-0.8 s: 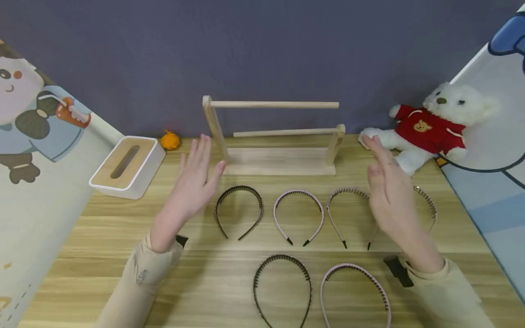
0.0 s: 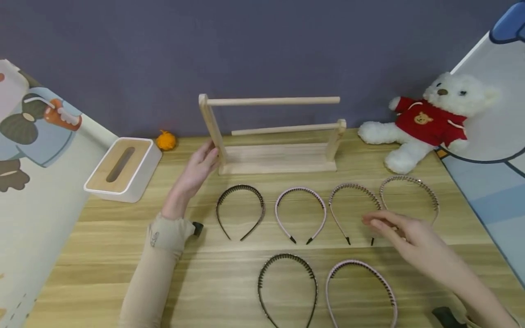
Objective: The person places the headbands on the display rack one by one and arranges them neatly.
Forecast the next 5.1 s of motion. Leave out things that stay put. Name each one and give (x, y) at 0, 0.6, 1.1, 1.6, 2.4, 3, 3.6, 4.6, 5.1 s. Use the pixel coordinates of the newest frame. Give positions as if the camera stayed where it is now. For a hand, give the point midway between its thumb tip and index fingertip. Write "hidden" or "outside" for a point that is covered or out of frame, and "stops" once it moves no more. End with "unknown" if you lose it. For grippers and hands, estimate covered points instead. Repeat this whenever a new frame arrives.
wide pink toothed headband: (354, 261) (354, 261) (354, 261) (355, 264) (350, 247) (354, 220) (360, 201) (366, 138) (372, 114)
right hand: (372, 221) (376, 260) (373, 267) (374, 278) (376, 265) (377, 242) (379, 223) (380, 160) (385, 135)

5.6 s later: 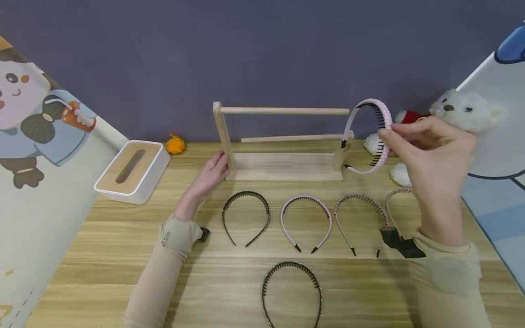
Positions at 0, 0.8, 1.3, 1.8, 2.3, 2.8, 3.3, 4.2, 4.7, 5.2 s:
wide pink toothed headband: (383, 108) (348, 95) (302, 92) (267, 92) (243, 96) (235, 103) (231, 106) (228, 111) stops
right hand: (393, 130) (356, 112) (305, 106) (267, 106) (243, 109) (233, 114) (233, 113) (268, 136) (288, 189) (299, 231)

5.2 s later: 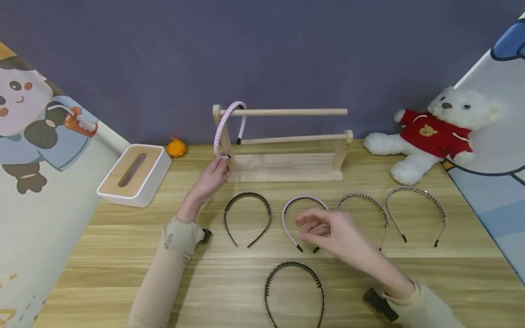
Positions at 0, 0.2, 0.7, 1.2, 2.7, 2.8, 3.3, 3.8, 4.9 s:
black rhinestone headband: (293, 264) (293, 264) (293, 264) (293, 264) (297, 246) (299, 241) (316, 201) (336, 162) (385, 103)
right hand: (300, 231) (300, 245) (302, 266) (305, 272) (313, 258) (315, 253) (339, 216) (365, 184) (406, 133)

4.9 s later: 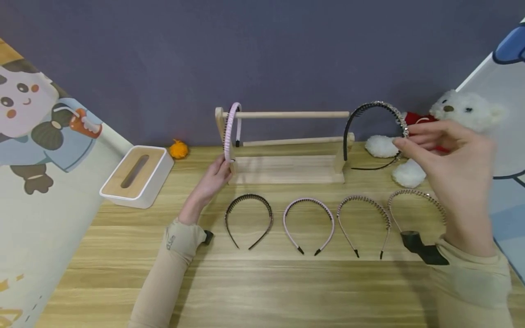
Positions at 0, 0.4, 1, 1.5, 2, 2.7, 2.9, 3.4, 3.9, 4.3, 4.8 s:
black rhinestone headband: (386, 105) (390, 98) (369, 95) (339, 90) (314, 90) (284, 90) (279, 91) (269, 102) (261, 109) (260, 111) (259, 114)
right hand: (407, 135) (407, 126) (383, 119) (352, 112) (326, 111) (293, 111) (288, 111) (274, 120) (265, 126) stops

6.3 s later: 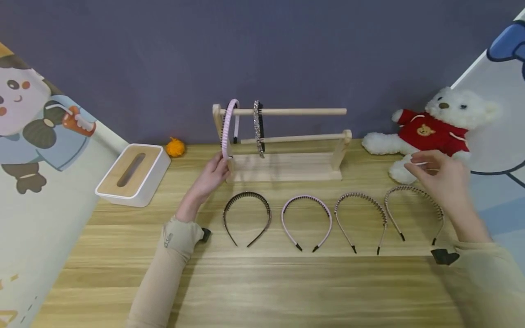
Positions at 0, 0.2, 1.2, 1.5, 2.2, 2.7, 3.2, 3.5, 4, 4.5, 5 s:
thin mauve beaded headband: (415, 189) (415, 189) (419, 188) (421, 185) (424, 158) (424, 141) (419, 119) (411, 109) (400, 95) (383, 84) (360, 79)
right hand: (416, 162) (428, 179) (442, 195) (447, 192) (457, 175) (458, 158) (454, 144) (444, 138) (424, 129) (401, 120) (377, 115)

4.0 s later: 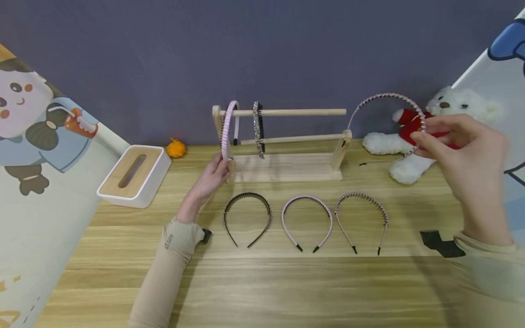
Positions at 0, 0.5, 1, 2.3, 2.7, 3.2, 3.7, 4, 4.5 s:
thin mauve beaded headband: (398, 96) (381, 84) (358, 80) (296, 90) (286, 97) (281, 106) (283, 107) (283, 108) (284, 112)
right hand: (424, 129) (400, 121) (376, 115) (305, 122) (292, 125) (288, 127) (290, 121) (291, 122) (294, 118)

